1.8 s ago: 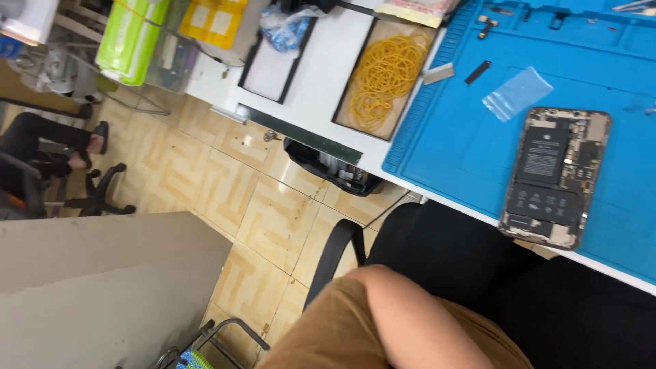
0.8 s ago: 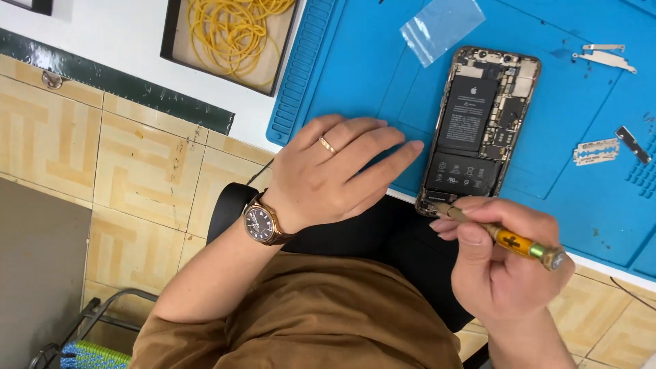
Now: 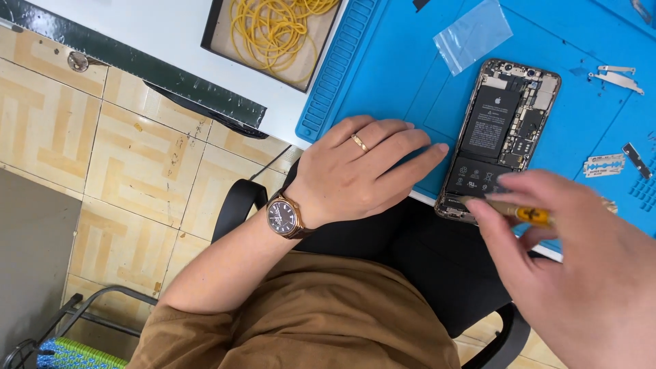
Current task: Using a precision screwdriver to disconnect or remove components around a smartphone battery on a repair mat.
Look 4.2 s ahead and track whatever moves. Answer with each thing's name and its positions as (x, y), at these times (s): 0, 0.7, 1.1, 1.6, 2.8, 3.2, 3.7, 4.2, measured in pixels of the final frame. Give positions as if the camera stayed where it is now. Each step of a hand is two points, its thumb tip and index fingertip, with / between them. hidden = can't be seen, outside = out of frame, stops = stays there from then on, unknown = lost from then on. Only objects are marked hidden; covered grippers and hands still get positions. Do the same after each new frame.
gold and orange precision screwdriver: (521, 212) (465, 202) (482, 208) (506, 216) (493, 160) (476, 222) (467, 216) hidden
left hand: (417, 161)/(440, 148) (417, 154)/(457, 157) (425, 159)/(454, 150) (410, 164)/(434, 151) (350, 109)/(367, 60) stops
right hand: (477, 215)/(506, 206) (464, 242)/(474, 201) (453, 246)/(461, 196) (497, 234)/(464, 207) (511, 176)/(503, 160) (489, 234)/(495, 227) (470, 237)/(491, 216) (455, 243)/(456, 204)

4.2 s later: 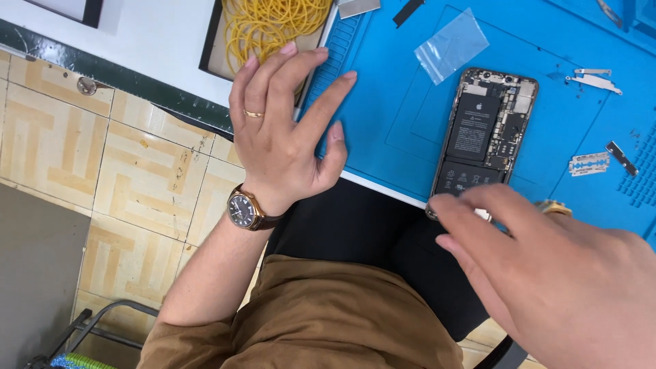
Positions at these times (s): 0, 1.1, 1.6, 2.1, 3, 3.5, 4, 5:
gold and orange precision screwdriver: hidden (470, 182) (537, 228) (503, 235) (367, 156) (385, 176) (517, 254) (493, 251)
left hand: (337, 121)/(351, 75) (337, 116)/(347, 62) (349, 114)/(359, 61) (349, 114)/(358, 64) (320, 119)/(336, 64) (318, 122)/(354, 91) (328, 124)/(356, 78) (441, 208)/(464, 177)
right hand: (447, 243)/(446, 205) (440, 172)/(447, 161) (525, 229)/(519, 215) (488, 234)/(488, 218) (355, 154)/(360, 130) (377, 175)/(379, 154) (509, 252)/(495, 231) (471, 239)/(481, 231)

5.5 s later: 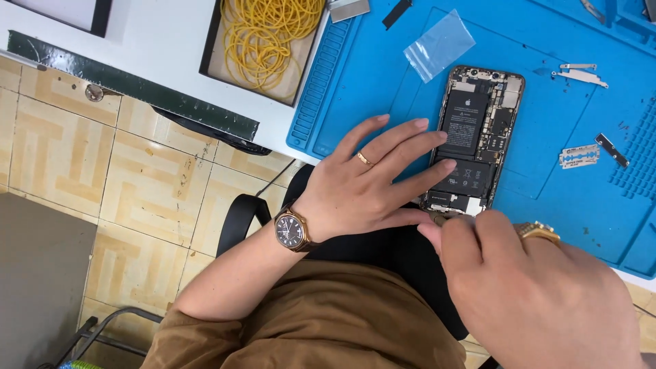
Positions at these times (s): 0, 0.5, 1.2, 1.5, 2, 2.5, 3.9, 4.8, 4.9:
gold and orange precision screwdriver: (441, 219) (503, 233) (360, 154) (351, 139) (461, 174) (468, 229) hidden outside outside
left hand: (443, 224)/(451, 162) (449, 221)/(443, 166) (295, 158)/(301, 108) (319, 149)/(318, 109) (331, 150)/(329, 111) (416, 216)/(414, 172) (443, 230)/(449, 170) (429, 211)/(438, 160) (432, 213)/(441, 162)
right hand: (421, 241)/(486, 269) (467, 248)/(444, 212) (362, 169)/(367, 159) (351, 155)/(359, 142) (462, 174)/(473, 169) (482, 258)/(483, 236) unknown

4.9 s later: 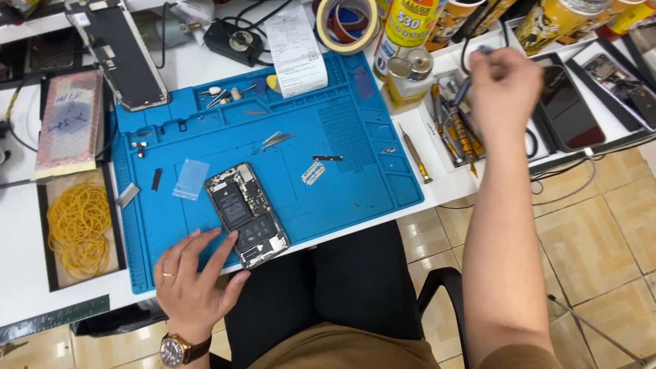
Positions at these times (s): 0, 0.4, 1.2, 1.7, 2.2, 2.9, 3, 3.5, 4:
dark blue precision screwdriver: (464, 88) (357, 212) (283, 249) (269, 254) (280, 253) (268, 259) (283, 249) (274, 258) (195, 259)
left hand: (247, 271)/(235, 237) (243, 273)/(227, 233) (251, 267)/(224, 233) (244, 269)/(219, 236) (248, 273)/(218, 240) (191, 293)/(185, 266) (172, 297)/(169, 274) (92, 313)/(106, 292) (123, 289)/(129, 264)
right hand: (478, 55)/(474, 73) (339, 194)/(343, 213) (256, 259)/(264, 253) (245, 268)/(249, 258) (285, 266)/(297, 254) (283, 278)/(259, 259) (283, 277)/(263, 261) (287, 275)/(276, 263) (184, 260)/(188, 255)

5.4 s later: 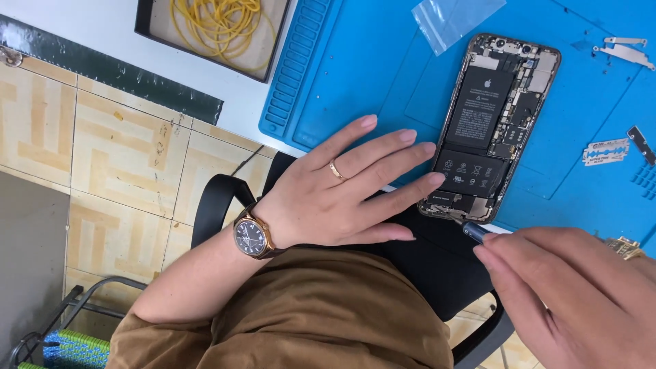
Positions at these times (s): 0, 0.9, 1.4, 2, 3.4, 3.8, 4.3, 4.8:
dark blue precision screwdriver: (480, 235) (489, 242) (469, 205) (382, 162) (494, 240) (484, 238) (497, 250) (463, 229)
left hand: (420, 243)/(442, 176) (423, 256)/(444, 180) (301, 185)/(309, 104) (329, 191)/(334, 101) (354, 221)/(367, 131) (417, 256)/(436, 174) (416, 252)/(436, 174) (416, 250)/(436, 175)
right hand: (483, 268)/(488, 243) (458, 285)/(448, 227) (455, 217)/(465, 193) (378, 163)/(386, 153) (498, 282)/(515, 256) (488, 278)/(498, 251) (482, 282)/(502, 254) (456, 295)/(467, 233)

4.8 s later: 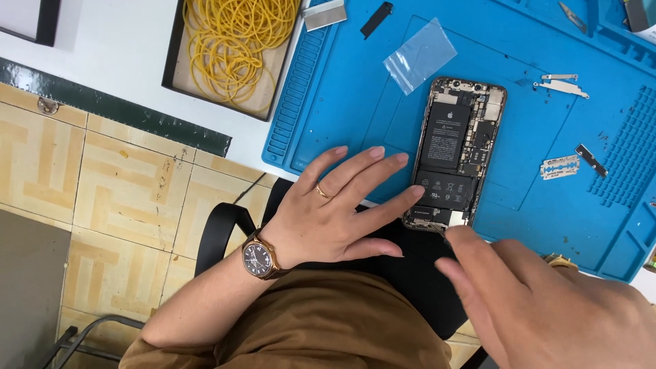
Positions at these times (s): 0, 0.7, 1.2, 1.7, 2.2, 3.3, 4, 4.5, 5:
dark blue precision screwdriver: (449, 238) (482, 240) (369, 177) (395, 193) (505, 254) (473, 242) (457, 236) (474, 235) (438, 182)
left hand: (407, 256)/(419, 190) (305, 208)/(310, 137) (281, 163)/(315, 135) (300, 166)/(338, 146) (313, 177)/(355, 159) (378, 207)/(414, 193) (381, 205)/(417, 188) (379, 208)/(416, 189) (309, 155)/(323, 104)
right hand: (448, 299)/(452, 241) (484, 272)/(471, 243) (372, 178)/(378, 177) (396, 191)/(404, 188) (510, 283)/(511, 253) (469, 285)/(476, 243) (468, 282)/(452, 214) (483, 261)/(474, 246) (427, 177)/(431, 172)

